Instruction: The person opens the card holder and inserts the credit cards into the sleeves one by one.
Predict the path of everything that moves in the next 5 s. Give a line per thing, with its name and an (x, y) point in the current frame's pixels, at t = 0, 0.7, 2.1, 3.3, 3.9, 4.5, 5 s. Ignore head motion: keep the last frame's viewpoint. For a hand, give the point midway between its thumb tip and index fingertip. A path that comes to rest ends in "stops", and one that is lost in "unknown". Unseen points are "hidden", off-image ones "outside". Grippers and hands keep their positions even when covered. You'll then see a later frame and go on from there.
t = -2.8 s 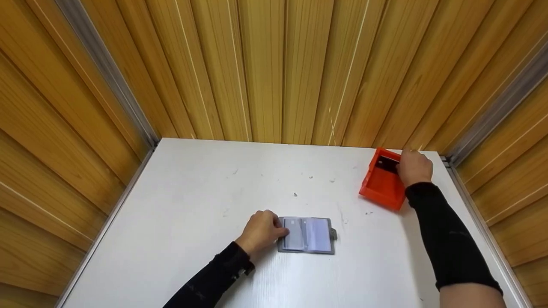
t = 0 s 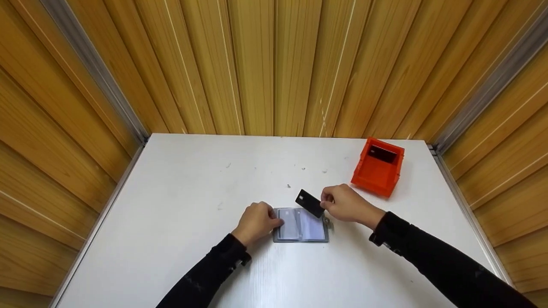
black credit card: (311, 204) (308, 217) (296, 222) (290, 223) stops
right hand: (328, 208) (327, 222) (315, 228) (309, 232) (305, 233) (308, 223) (319, 210)

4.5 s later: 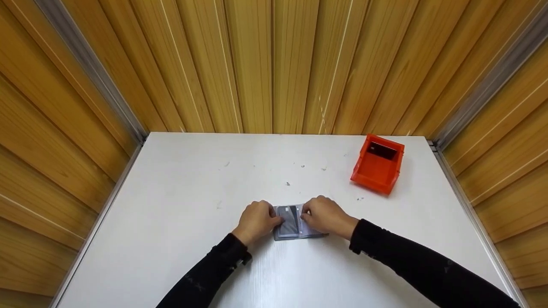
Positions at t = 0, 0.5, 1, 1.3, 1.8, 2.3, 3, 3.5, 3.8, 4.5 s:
right hand: (307, 221) (319, 207) (321, 212) (322, 214) (321, 214) (321, 213) (320, 212) (319, 211) (319, 210) (303, 207)

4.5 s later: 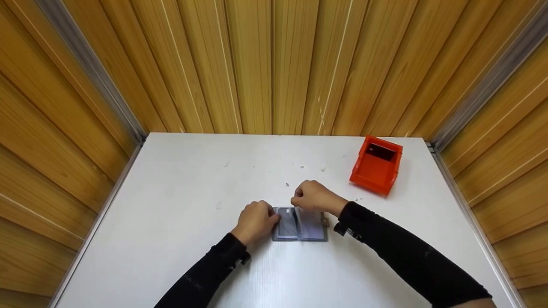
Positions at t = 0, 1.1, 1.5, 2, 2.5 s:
right hand: (302, 208) (288, 214) (291, 213) (316, 193) (346, 170)

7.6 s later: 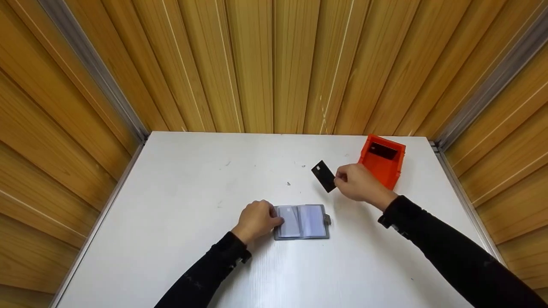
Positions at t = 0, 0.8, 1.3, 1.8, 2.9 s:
black credit card: (325, 176) (310, 209) (311, 212) stops
right hand: (342, 185) (329, 216) (330, 219) stops

